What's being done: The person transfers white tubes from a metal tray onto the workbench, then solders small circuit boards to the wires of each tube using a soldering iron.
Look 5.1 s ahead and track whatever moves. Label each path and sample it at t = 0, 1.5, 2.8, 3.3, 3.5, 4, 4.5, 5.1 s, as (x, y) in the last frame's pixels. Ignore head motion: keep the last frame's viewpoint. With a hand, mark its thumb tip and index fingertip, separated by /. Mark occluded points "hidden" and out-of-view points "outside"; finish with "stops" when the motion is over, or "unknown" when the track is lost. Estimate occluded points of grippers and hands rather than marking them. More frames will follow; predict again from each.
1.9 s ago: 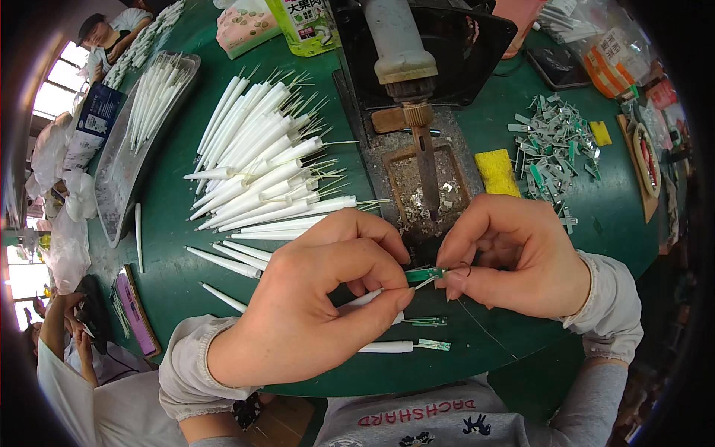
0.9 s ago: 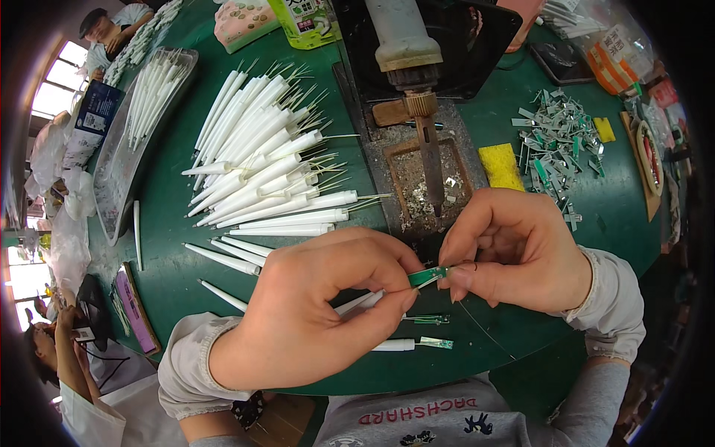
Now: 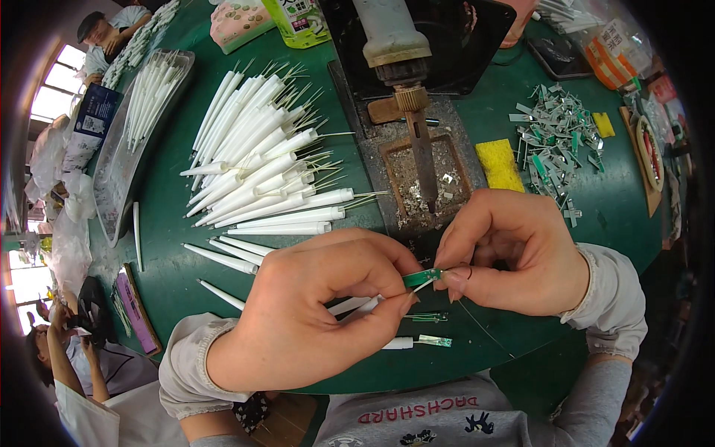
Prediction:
white tube with wires: (360, 308) hidden hidden (396, 332) stops
small green circuit board: (421, 277) (419, 223) hidden (434, 320) stops
white tube with wires: hidden hidden hidden hidden (332, 198) (244, 296) (301, 303) (361, 306)
thin solder wire: (478, 324) (480, 312) (571, 273) (574, 267) (578, 270) (575, 283) (575, 274) (544, 329)
left hand: (397, 302)/(398, 301) (396, 245)/(397, 242) (405, 351)/(414, 334) (339, 219)/(345, 206) (341, 222)/(349, 210) (381, 301)/(399, 284) (390, 295)/(396, 278) (402, 308)/(399, 295)
right hand: (455, 280)/(449, 261) (449, 231)/(471, 212) (540, 159)/(537, 151) (534, 159)/(536, 149) (542, 155)/(541, 141) (534, 166)/(531, 159) (538, 154)/(538, 147) (498, 257)/(491, 248)

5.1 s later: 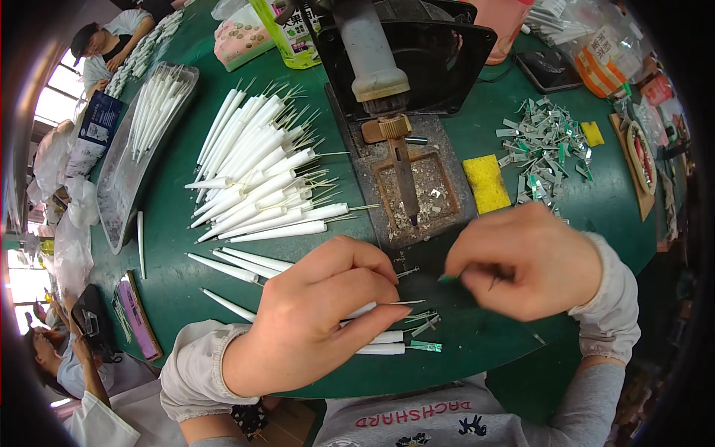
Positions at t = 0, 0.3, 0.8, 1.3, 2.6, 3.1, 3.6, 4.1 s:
small green circuit board: (449, 277) (436, 280) (413, 286) (412, 292) (410, 237) (418, 232) (410, 227) (406, 254)
thin solder wire: (530, 332) (488, 347) (467, 338) (464, 341) (479, 313) (476, 314) (466, 312) (525, 290)
left hand: (393, 313)/(390, 301) (398, 317)/(399, 302) (392, 307)/(391, 297) (394, 312)/(389, 307) (393, 261)/(391, 249) (400, 259)/(395, 249) (399, 249)/(392, 242) (390, 274)/(387, 272)
right hand: (484, 265)/(476, 257) (427, 310)/(427, 301) (437, 291)/(432, 278) (440, 297)/(434, 277) (448, 249)/(458, 228) (460, 247)/(471, 225) (450, 241)/(462, 219) (508, 209)/(514, 207)

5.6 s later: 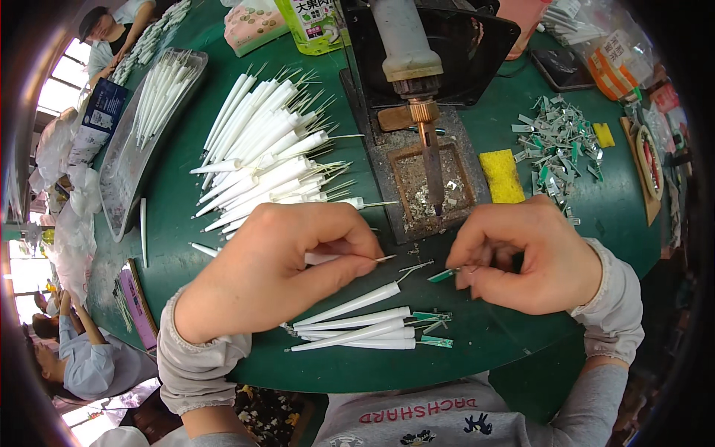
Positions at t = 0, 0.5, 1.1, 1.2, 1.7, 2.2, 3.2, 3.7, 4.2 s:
white tube with wires: (321, 258) (363, 291) (368, 293) (370, 290) (373, 269) (376, 248) hidden hidden (366, 309)
small green circuit board: (442, 275) (429, 267) (427, 269) (426, 269) (428, 230) (436, 222) (434, 236) (429, 263) (423, 286)
thin solder wire: (514, 321) (474, 336) (473, 338) (472, 338) (483, 319) (478, 318) (528, 289) (570, 282) (573, 285)
left hand: (360, 273)/(358, 267) (400, 290)/(398, 281) (403, 288)/(402, 278) (404, 284)/(402, 276) (404, 247)/(399, 241) (408, 238)/(402, 234) (409, 252)/(400, 247) (412, 334)/(419, 323) (333, 251)/(345, 233)
right hand: (478, 275)/(472, 263) (458, 273)/(452, 256) (455, 273)/(456, 256) (456, 271)/(455, 258) (462, 253)/(479, 234) (459, 233)/(484, 219) (499, 196)/(515, 198) (535, 156)/(535, 152) (540, 150)/(541, 143)

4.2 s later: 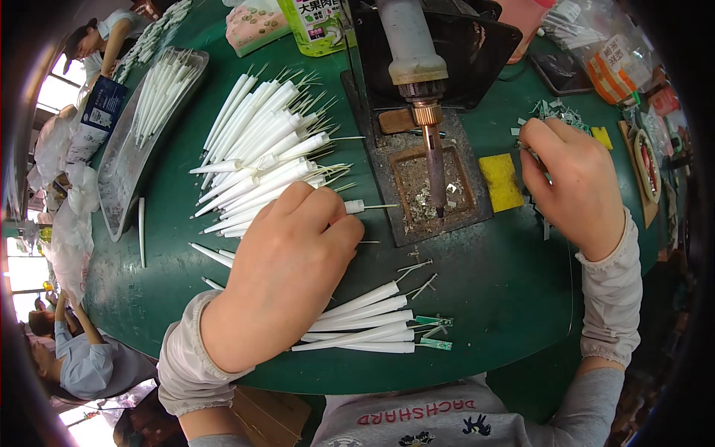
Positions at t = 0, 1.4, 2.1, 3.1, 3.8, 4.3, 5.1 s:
white tube with wires: hidden (363, 287) (368, 252) hidden hidden (361, 320) (361, 320)
small green circuit board: hidden (424, 267) (433, 225) (425, 217) (430, 273) (431, 306) (431, 306)
thin solder wire: (571, 285) (477, 320) (487, 309) (482, 308) (563, 281) (566, 282) (517, 324)
left hand: (334, 251)/(345, 233) (398, 286)/(396, 284) (403, 247)/(405, 238) (401, 236)/(395, 229) (411, 333)/(415, 325) (353, 219)/(362, 200) (397, 291)/(405, 277)
right hand: (538, 153)/(539, 146) (453, 269)/(450, 257) (469, 248)/(485, 234) (467, 229)/(483, 215) (529, 143)/(530, 136) (533, 144)/(536, 135) (485, 268)/(483, 256)

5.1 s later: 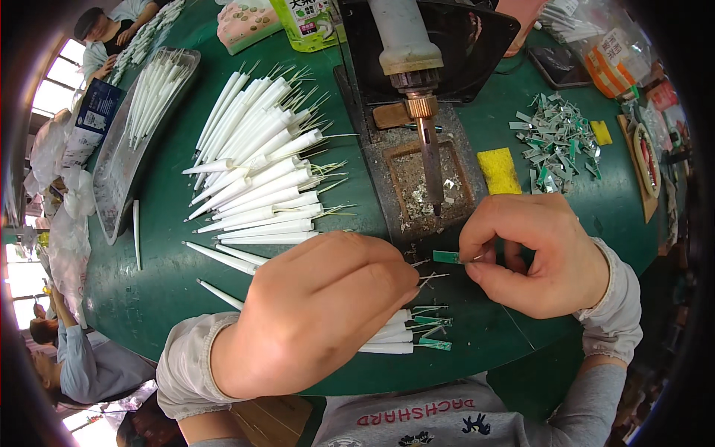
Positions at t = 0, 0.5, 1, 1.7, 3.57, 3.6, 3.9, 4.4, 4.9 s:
white tube with wires: hidden (365, 291) (368, 295) hidden hidden hidden hidden (362, 310) hidden
small green circuit board: (448, 257) (429, 271) (427, 277) (422, 221) (427, 280) (428, 280) (422, 284) (422, 284) hidden
white tube with wires: (274, 238) (274, 238) (274, 238) (274, 238) (274, 238) (274, 238) (274, 238) (274, 265) (276, 299)
small green circuit board: hidden hidden hidden hidden hidden hidden hidden (507, 186) (442, 318)
thin solder wire: (517, 325) (484, 325) (482, 326) (490, 312) (571, 284) (573, 282) (573, 280) (562, 296) (484, 341)
left hand: (393, 293)/(401, 279) (398, 292)/(400, 281) (400, 296)/(400, 290) (396, 241)/(397, 234) (413, 323)/(415, 319) (416, 327)/(418, 324) (367, 292)/(382, 270) (337, 259)/(345, 241) (381, 296)/(397, 309)
right hand: (485, 267)/(482, 255) (462, 278)/(462, 260) (461, 284)/(455, 267) (469, 245)/(478, 229) (537, 151)/(540, 145) (538, 152)/(540, 147) (542, 148)/(539, 141) (528, 182)/(532, 171) (457, 302)/(449, 296)

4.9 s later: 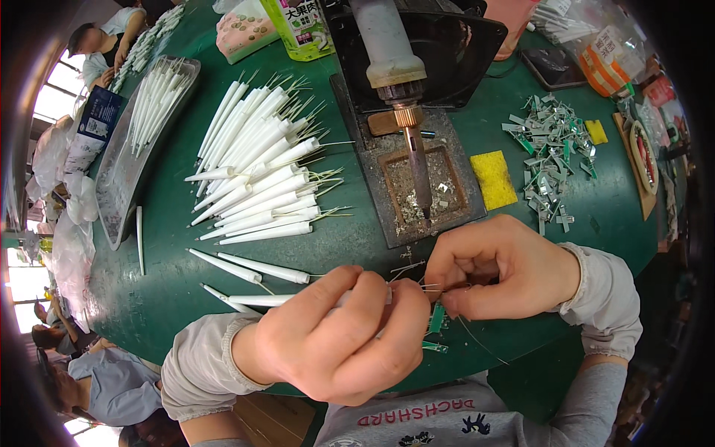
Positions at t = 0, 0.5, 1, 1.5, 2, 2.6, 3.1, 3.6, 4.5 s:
white tube with wires: (274, 301) (353, 303) (357, 301) (356, 279) (358, 261) hidden hidden (362, 295) (338, 284)
small green circuit board: (437, 318) (421, 303) (416, 276) (416, 252) (420, 228) (414, 223) (415, 228) (415, 275) (398, 263)
thin solder wire: (478, 341) (470, 340) (460, 336) (458, 322) (466, 317) (461, 313) (485, 312) (574, 286) (576, 295)
left hand: (377, 298)/(392, 310) (395, 311)/(398, 295) (394, 300)/(389, 295) (397, 275)/(391, 269) (393, 248)/(387, 245) (391, 240)/(384, 239) (387, 241)/(381, 244) (388, 292)/(389, 290) (298, 239)/(306, 223)
right hand: (451, 303)/(443, 297) (450, 298)/(446, 293) (444, 282)/(445, 267) (453, 259)/(454, 237) (456, 245)/(467, 223) (452, 236)/(465, 218) (456, 229)/(469, 222) (535, 160)/(538, 154) (530, 145)/(539, 139)

